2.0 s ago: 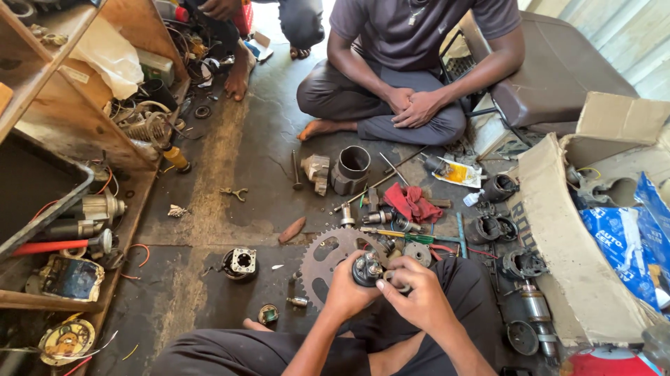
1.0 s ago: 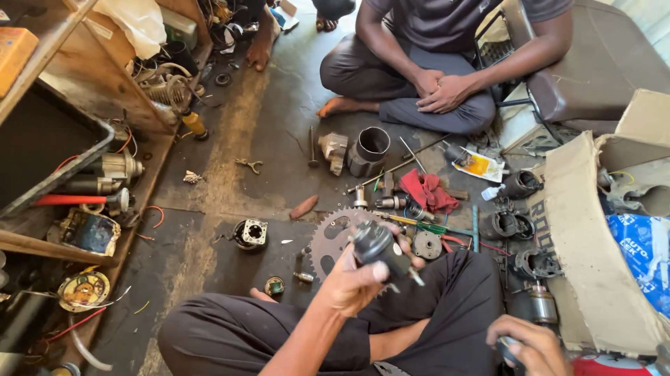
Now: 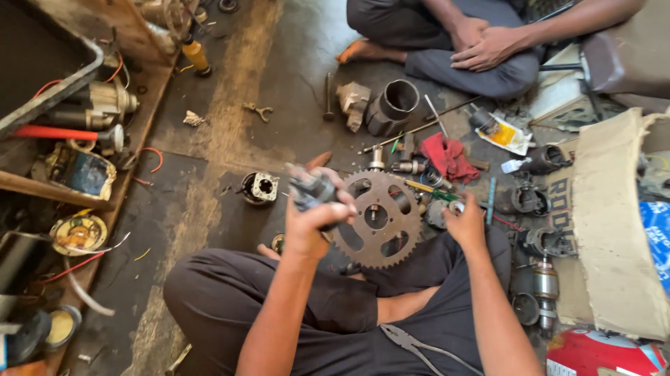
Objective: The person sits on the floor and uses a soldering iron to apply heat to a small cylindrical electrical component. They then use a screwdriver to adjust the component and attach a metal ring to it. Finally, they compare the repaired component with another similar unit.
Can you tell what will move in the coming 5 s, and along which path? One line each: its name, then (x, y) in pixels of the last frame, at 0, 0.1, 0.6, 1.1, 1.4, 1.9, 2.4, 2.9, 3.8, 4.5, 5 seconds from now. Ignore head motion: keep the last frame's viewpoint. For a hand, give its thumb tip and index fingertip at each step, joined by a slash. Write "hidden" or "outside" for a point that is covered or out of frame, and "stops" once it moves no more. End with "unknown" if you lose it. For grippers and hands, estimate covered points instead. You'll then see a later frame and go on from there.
black cylindrical solenoid with two studs: (315, 195) (288, 193) (226, 190) (262, 181) (262, 182) (353, 206) (358, 196) (375, 193) (373, 196) (356, 207) (350, 202)
grey solenoid with red wire: hidden hidden hidden hidden hidden (413, 200) (413, 200) (413, 200) (464, 216) (470, 227) (497, 230)
left hand: (338, 208)/(333, 182) (305, 203)/(303, 177) (235, 192)/(239, 170) (242, 160)/(269, 158) (249, 161)/(272, 164) (347, 189)/(368, 205) (352, 167)/(370, 192) (380, 161)/(375, 175) (379, 177)/(384, 189) (348, 197)/(365, 200) (334, 188)/(359, 195)
right hand: (433, 196)/(458, 176) (436, 197)/(459, 177) (392, 247)/(417, 211) (304, 246)/(321, 211) (293, 264)/(308, 232) (454, 287)/(466, 263) (459, 302)/(465, 291) (434, 209)/(421, 185) (454, 218)/(483, 200) (492, 220)/(479, 209) (517, 217)/(488, 217)

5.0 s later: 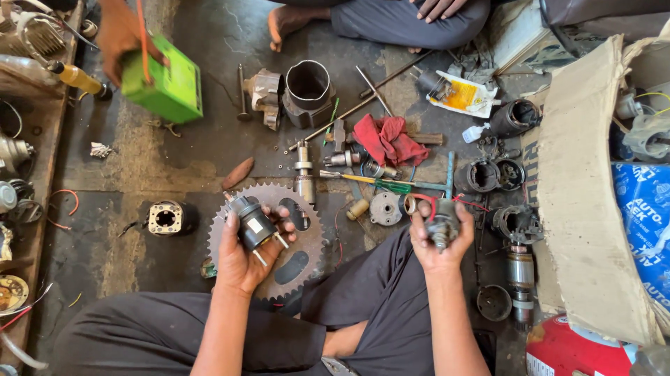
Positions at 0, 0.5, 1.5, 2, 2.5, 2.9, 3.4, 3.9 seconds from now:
black cylindrical solenoid with two studs: (253, 223) (253, 222) (247, 221) (266, 219) (266, 216) (275, 206) (289, 213) (274, 224)
grey solenoid with red wire: (442, 223) (421, 221) (350, 218) (336, 205) stops
small metal coil spring: hidden hidden hidden (389, 157) (369, 157) (305, 241) (269, 248) (287, 232)
left hand: (230, 213)/(266, 212) (231, 213)/(267, 212) (225, 209)/(261, 210) (252, 207)/(280, 207) (234, 199)/(281, 200) (241, 201)/(293, 190) (259, 208)/(299, 203) (241, 217)/(285, 212)
right hand: (465, 204)/(432, 209) (444, 199)/(422, 203) (333, 224)/(349, 207) (360, 181)/(375, 167) (345, 154)/(356, 136) (295, 253)/(295, 226) (272, 272)/(262, 256) (260, 269)/(249, 256)

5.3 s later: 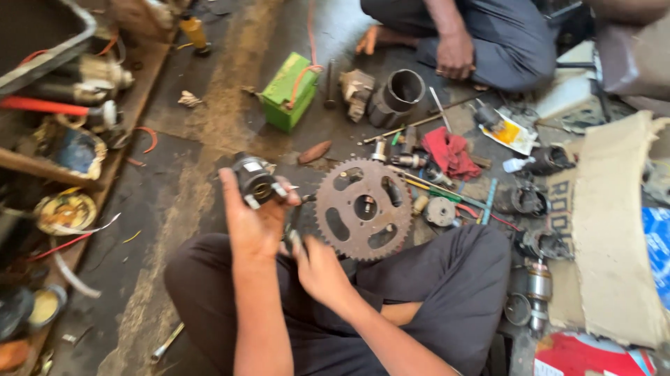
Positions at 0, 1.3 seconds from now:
black cylindrical solenoid with two studs: (254, 180) (370, 204)
small steel plunger: (296, 243) (452, 215)
left hand: (220, 173)/(266, 172) (430, 239)/(411, 221)
right hand: (292, 242)/(297, 243) (452, 224)/(445, 221)

